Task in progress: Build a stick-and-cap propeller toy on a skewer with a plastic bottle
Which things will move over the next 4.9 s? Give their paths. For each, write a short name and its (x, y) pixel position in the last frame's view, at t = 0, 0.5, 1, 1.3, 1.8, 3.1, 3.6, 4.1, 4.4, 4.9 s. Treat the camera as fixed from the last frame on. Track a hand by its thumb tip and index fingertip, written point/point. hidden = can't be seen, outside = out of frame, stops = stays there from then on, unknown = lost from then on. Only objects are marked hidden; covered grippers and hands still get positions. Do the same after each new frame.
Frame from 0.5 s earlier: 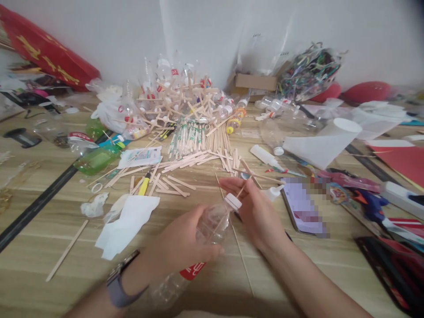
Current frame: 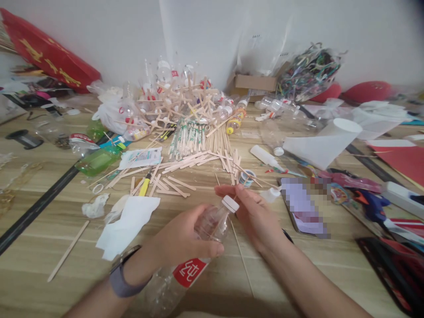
clear plastic bottle with red and white label: (192, 261) (191, 252) (196, 243) (197, 241) (199, 242) (201, 248) (199, 252) (198, 249) stops
wooden skewer with stick propeller: (227, 210) (229, 204) (235, 196) (235, 197) (235, 200) (230, 215) (228, 217) (229, 215) stops
left hand: (225, 249)/(222, 216) (226, 234)/(228, 226) (223, 217)/(231, 217) (216, 211)/(233, 217) (215, 210)/(235, 219) (227, 223)/(239, 220) (216, 225)/(238, 217) (212, 218)/(231, 220) (212, 215)/(231, 222) (211, 211)/(233, 221)
right hand: (237, 182)/(223, 189) (241, 176)/(236, 181) (245, 174)/(240, 176) (246, 175)/(239, 176) (247, 174)/(241, 176) (247, 177)/(243, 180) (243, 180)/(241, 183) (246, 177)/(241, 178) stops

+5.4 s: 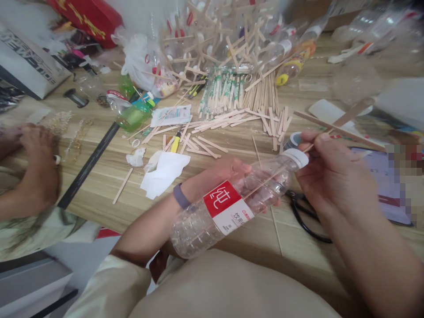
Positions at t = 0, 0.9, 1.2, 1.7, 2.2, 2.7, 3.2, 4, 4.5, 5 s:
clear plastic bottle with red and white label: (235, 204) (242, 207) (250, 207) (246, 201) (244, 203) (245, 205) (246, 206) (234, 211) (234, 208) (237, 192)
wooden skewer with stick propeller: (272, 177) (266, 186) (270, 185) (265, 177) (266, 183) (267, 187) (269, 186) (255, 185) (244, 195) (234, 199)
left hand: (257, 174)/(284, 185) (248, 164)/(294, 187) (243, 165)/(294, 200) (235, 172)/(276, 194) (230, 175)/(281, 203) (232, 178)/(278, 209) (232, 177)/(286, 208) (228, 181)/(270, 192) (226, 178)/(266, 194) (232, 162)/(271, 172)
right hand: (313, 134)/(303, 136) (309, 136)/(292, 146) (307, 134)/(291, 149) (288, 141)/(287, 142) (296, 140)/(296, 139) (301, 139)/(304, 138) (301, 139)/(301, 138) (307, 137)/(287, 137) (310, 147)/(292, 137) (312, 143)/(311, 118)

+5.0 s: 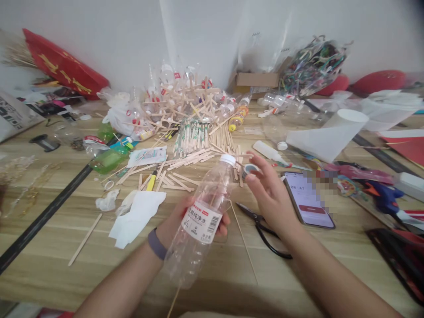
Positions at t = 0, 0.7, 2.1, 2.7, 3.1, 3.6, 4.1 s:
clear plastic bottle with red and white label: (201, 221) (171, 210) (188, 210) (200, 197) (212, 186) (207, 188) (209, 188)
wooden skewer with stick propeller: (199, 228) (168, 230) (190, 231) (204, 214) (215, 199) stops
left hand: (194, 196)/(226, 199) (161, 187)/(197, 178) (184, 188)/(202, 190) (203, 192)/(205, 181) (195, 183)/(201, 185) (151, 175)/(149, 170) (134, 165)/(135, 166)
right hand: (245, 176)/(243, 158) (221, 220)/(219, 231) (224, 227)/(223, 236) (206, 249)/(204, 250) (218, 226)/(213, 222) (215, 225)/(209, 226) (217, 226)/(211, 228)

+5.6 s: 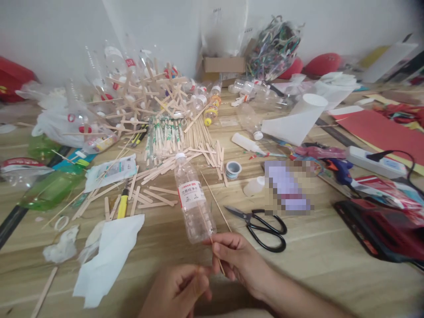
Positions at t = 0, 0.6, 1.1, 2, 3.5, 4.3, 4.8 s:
clear plastic bottle with red and white label: (193, 200) (192, 199) (188, 200) (174, 202) (184, 202) (210, 187) (193, 193)
wooden skewer with stick propeller: (200, 210) (195, 216) (193, 217) (180, 216) (189, 219) (209, 208) (195, 212)
thin yellow rubber band: (209, 272) (203, 261) (203, 255) (202, 269) (195, 262) (198, 275) (197, 273)
left hand: (210, 271)/(212, 291) (209, 249)/(209, 265) (209, 251)/(216, 255) (203, 245)/(200, 254) (198, 250)/(200, 252) (188, 290)/(187, 296) (193, 267)/(187, 289)
right hand: (211, 243)/(202, 248) (198, 272)/(193, 247) (203, 257)/(216, 271) (223, 282)/(224, 292) (184, 273)/(191, 284) (193, 255)/(201, 260) (191, 268)/(197, 277)

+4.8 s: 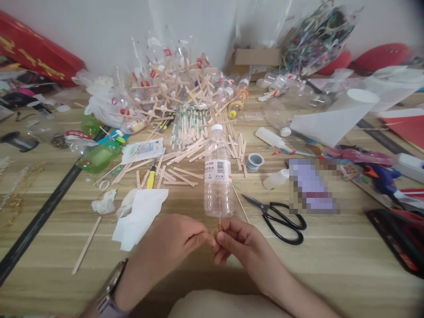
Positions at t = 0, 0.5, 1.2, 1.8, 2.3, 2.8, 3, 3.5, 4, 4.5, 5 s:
clear plastic bottle with red and white label: (217, 173) (215, 173) (210, 172) (205, 173) (210, 179) (216, 177) (215, 175) (230, 173) (217, 171) (217, 173) (209, 173)
wooden skewer with stick propeller: (218, 190) (216, 189) (210, 187) (206, 188) (210, 194) (215, 192) (215, 191) (228, 190) (220, 188) (218, 189) (211, 189)
thin yellow rubber band: (216, 238) (219, 232) (215, 232) (216, 232) (215, 235) (218, 230) (219, 227) (217, 228) (215, 225) (216, 220) (219, 228)
left hand: (213, 233)/(206, 249) (226, 225)/(227, 232) (221, 212)/(221, 227) (218, 210)/(216, 224) (218, 225)/(213, 228) (218, 220)/(218, 223) (220, 220)/(222, 221) (216, 229)/(216, 227) (200, 234)/(208, 238) (202, 225)/(210, 228) (227, 229)/(226, 238)
right hand: (213, 232)/(215, 243) (213, 234)/(213, 247) (216, 232)/(215, 235) (223, 236)/(226, 243) (225, 244)/(218, 252) (209, 240)/(210, 243) (210, 232)/(211, 243) (214, 217)/(222, 232) (215, 225)/(222, 236) (217, 231)/(222, 241) (216, 235)/(216, 241)

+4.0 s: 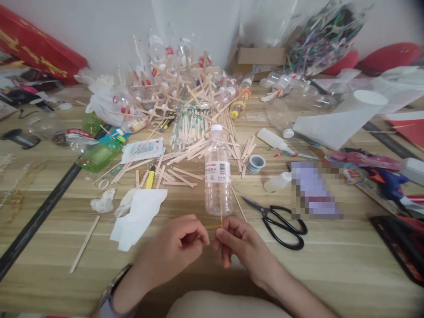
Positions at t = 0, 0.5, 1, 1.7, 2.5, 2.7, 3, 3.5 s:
clear plastic bottle with red and white label: (217, 173) (217, 175) (208, 175) (197, 180) (201, 179) (198, 177) (200, 180) (200, 181)
wooden skewer with stick propeller: (219, 191) (218, 192) (210, 191) (202, 194) (205, 195) (203, 192) (204, 195) (203, 197)
thin yellow rubber band: (214, 228) (215, 223) (218, 231) (218, 236) (216, 236) (218, 230) (214, 225) (212, 231)
left hand: (198, 237)/(206, 241) (200, 227)/(208, 230) (225, 233)/(225, 241) (222, 227)/(216, 237) (218, 226)/(212, 237) (218, 222)/(213, 233) (219, 227)/(213, 237) (216, 228)/(216, 243)
right hand: (214, 229)/(221, 240) (215, 235)/(220, 245) (214, 238)/(214, 245) (214, 229)/(215, 232) (218, 253)/(220, 255) (226, 248)/(229, 252) (235, 225)/(239, 242) (210, 250)/(200, 241)

